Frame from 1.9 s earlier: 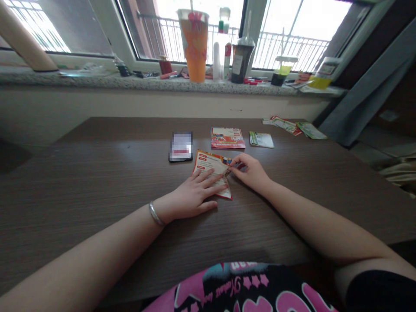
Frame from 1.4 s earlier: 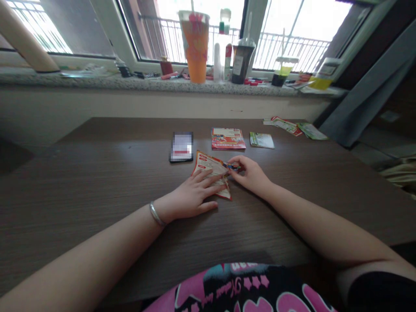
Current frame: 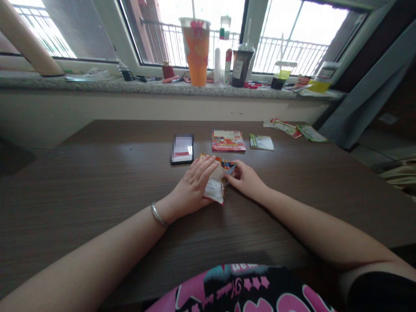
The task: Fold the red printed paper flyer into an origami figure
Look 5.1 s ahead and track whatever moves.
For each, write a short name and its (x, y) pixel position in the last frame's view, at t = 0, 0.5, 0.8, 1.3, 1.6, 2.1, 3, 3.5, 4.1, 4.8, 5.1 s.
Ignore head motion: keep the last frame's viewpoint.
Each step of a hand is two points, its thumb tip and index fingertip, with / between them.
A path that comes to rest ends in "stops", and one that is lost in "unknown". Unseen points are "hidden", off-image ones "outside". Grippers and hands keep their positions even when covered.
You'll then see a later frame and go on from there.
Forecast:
left hand: (218, 197)/(219, 165) (218, 190)/(214, 159) (214, 182)/(213, 161) (214, 179)/(215, 176) (214, 181)/(217, 170) (214, 180)/(218, 177) (214, 180)/(218, 177) (213, 179)/(216, 177) (218, 183)/(217, 182) stops
right hand: (225, 177)/(224, 170) (224, 179)/(226, 179) (225, 177)/(224, 176) (223, 180)/(220, 176) (224, 178)/(222, 177) (226, 179)/(224, 178) (225, 179)/(225, 177) (227, 178)/(227, 178) (224, 182)/(223, 183) stops

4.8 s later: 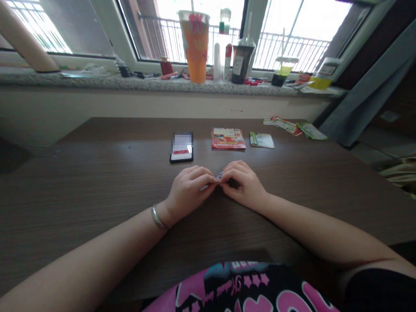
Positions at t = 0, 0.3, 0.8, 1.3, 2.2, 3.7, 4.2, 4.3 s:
red printed paper flyer: (218, 177) (218, 174) (218, 174) (216, 172) (216, 167) (211, 170) stops
left hand: (216, 184)/(216, 183) (216, 183)/(214, 185) (217, 185)/(214, 187) (215, 185)/(211, 188) (202, 171)/(204, 170) (197, 169)/(201, 168) (197, 170)/(194, 161) (197, 171)/(194, 162)
right hand: (223, 183)/(222, 184) (222, 183)/(220, 184) (222, 183)/(220, 185) (225, 179)/(223, 182) (230, 174)/(230, 177) (224, 182)/(221, 183) (222, 189)/(219, 189) (221, 189)/(219, 188)

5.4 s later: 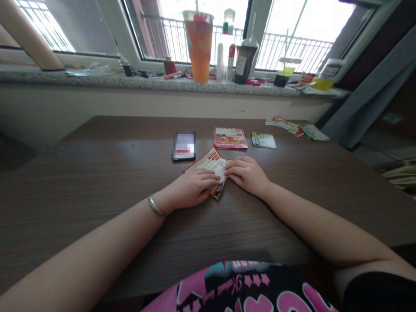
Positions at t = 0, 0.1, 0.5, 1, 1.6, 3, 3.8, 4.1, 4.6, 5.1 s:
red printed paper flyer: (211, 171) (211, 171) (211, 172) (213, 172) (213, 171) (212, 171) (212, 174) (214, 178) (216, 178) (217, 176)
left hand: (211, 190)/(223, 185) (210, 191)/(224, 186) (213, 192)/(225, 188) (214, 199)/(228, 190) (216, 205)/(229, 190) (217, 190)/(216, 175) (216, 190)/(214, 157) (216, 189)/(219, 160) (216, 189)/(220, 166) (214, 188)/(222, 161)
right hand: (227, 176)/(225, 176) (227, 175)/(226, 175) (228, 174)/(226, 172) (229, 170)/(228, 168) (231, 167)/(230, 168) (228, 175)/(231, 170) (225, 177)/(226, 177) (225, 179)/(226, 180) (226, 175)/(231, 174) (228, 170)/(232, 169)

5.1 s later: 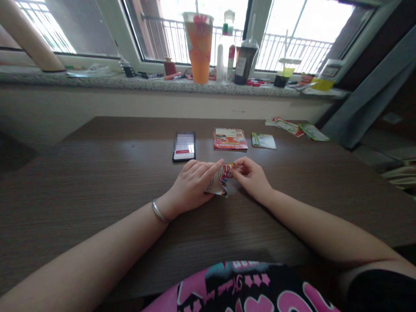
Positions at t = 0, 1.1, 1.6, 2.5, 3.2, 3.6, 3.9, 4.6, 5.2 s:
red printed paper flyer: (218, 178) (214, 173) (213, 169) (218, 168) stops
left hand: (215, 189)/(222, 162) (215, 180)/(215, 172) (217, 178)/(216, 176) (217, 178)/(217, 177) (214, 175)/(213, 175) (217, 181)/(216, 181) (215, 180)/(213, 182) (218, 182)/(215, 184) (217, 181)/(214, 185)
right hand: (229, 172)/(232, 170) (227, 177)/(224, 176) (226, 177)/(226, 176) (229, 176)/(229, 178) (229, 175)/(230, 174) (226, 180)/(224, 180) (226, 178)/(226, 179) (223, 181)/(222, 183) (226, 177)/(225, 179)

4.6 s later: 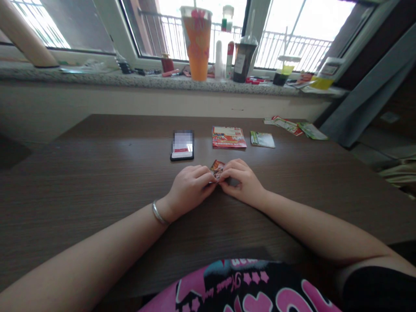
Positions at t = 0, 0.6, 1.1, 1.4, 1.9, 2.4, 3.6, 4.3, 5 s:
left hand: (216, 182)/(213, 184) (215, 181)/(212, 185) (214, 183)/(210, 186) (214, 183)/(209, 186) (209, 179)/(210, 177) (203, 169)/(204, 168) (203, 173)/(208, 170) (205, 177)/(208, 175) (212, 190)/(215, 189)
right hand: (222, 181)/(220, 183) (225, 177)/(223, 179) (226, 176)/(224, 178) (226, 177)/(225, 177) (228, 174)/(227, 177) (227, 174)/(227, 176) (226, 175)/(224, 176) (224, 185)/(221, 185) (229, 179)/(227, 180)

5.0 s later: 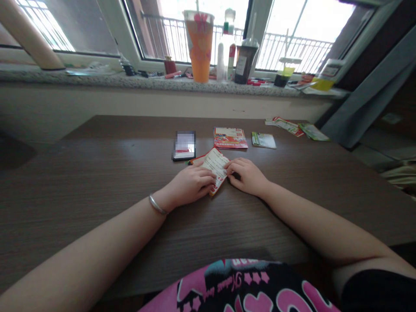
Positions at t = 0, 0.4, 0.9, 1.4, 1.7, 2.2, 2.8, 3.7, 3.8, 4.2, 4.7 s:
red printed paper flyer: (213, 169) (212, 170) (214, 170) (214, 170) (214, 169) (212, 170) (212, 170) (213, 172) (213, 173) (215, 175) (218, 176)
left hand: (214, 187)/(217, 187) (215, 193)/(222, 190) (214, 197)/(227, 187) (214, 199)/(228, 190) (215, 199)/(229, 188) (216, 200)/(227, 188) (216, 199)/(221, 175) (213, 186)/(208, 156) (213, 185)/(210, 156) (213, 184)/(220, 161) (212, 179)/(221, 162)
right hand: (231, 176)/(229, 177) (230, 172)/(229, 172) (232, 165)/(233, 164) (230, 166)/(232, 166) (232, 166)/(232, 167) (230, 171)/(228, 172) (232, 170)/(229, 173) (230, 175)/(228, 166) (230, 175)/(228, 168) (229, 175)/(229, 172) (230, 177)/(227, 174)

